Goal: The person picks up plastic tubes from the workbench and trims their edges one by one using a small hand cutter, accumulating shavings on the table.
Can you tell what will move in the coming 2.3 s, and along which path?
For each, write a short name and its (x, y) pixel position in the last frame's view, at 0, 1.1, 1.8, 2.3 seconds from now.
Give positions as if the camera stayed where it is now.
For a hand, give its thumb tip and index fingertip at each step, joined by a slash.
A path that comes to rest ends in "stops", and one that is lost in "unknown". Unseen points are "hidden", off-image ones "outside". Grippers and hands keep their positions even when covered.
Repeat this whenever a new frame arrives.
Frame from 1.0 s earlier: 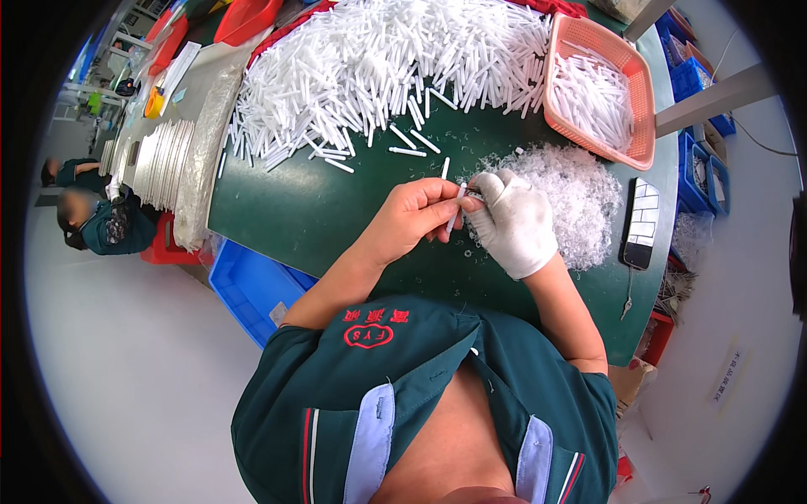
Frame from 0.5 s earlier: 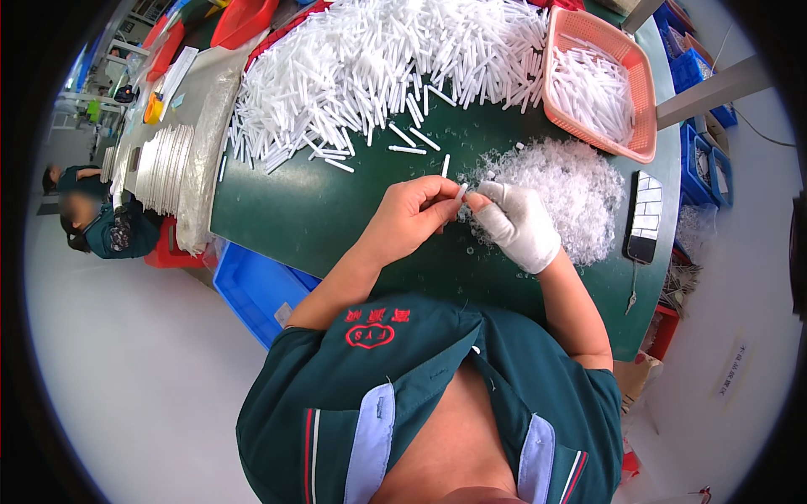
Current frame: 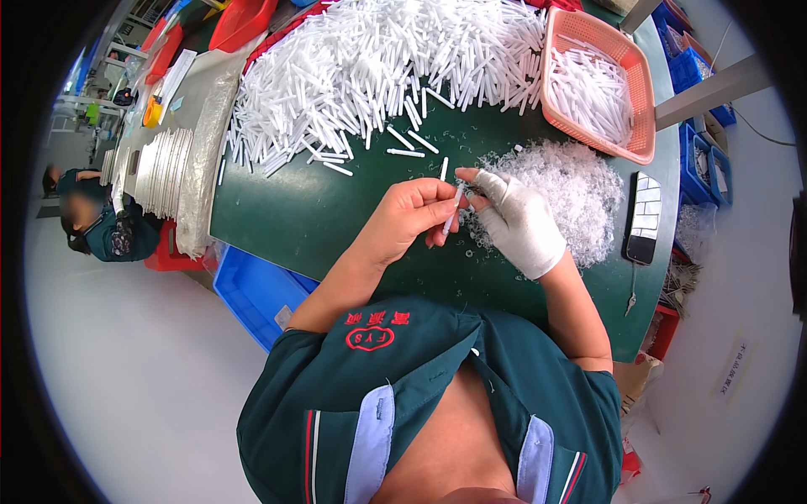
small metal hand cutter: (475, 190) (512, 175) (501, 202) hidden
left hand: (452, 202)/(463, 204) (456, 211)/(459, 209) (472, 233)/(473, 229) (449, 186)/(440, 175)
right hand: (478, 199)/(467, 174) (504, 182)/(500, 172) (488, 210)/(487, 204) (621, 84)/(629, 83)

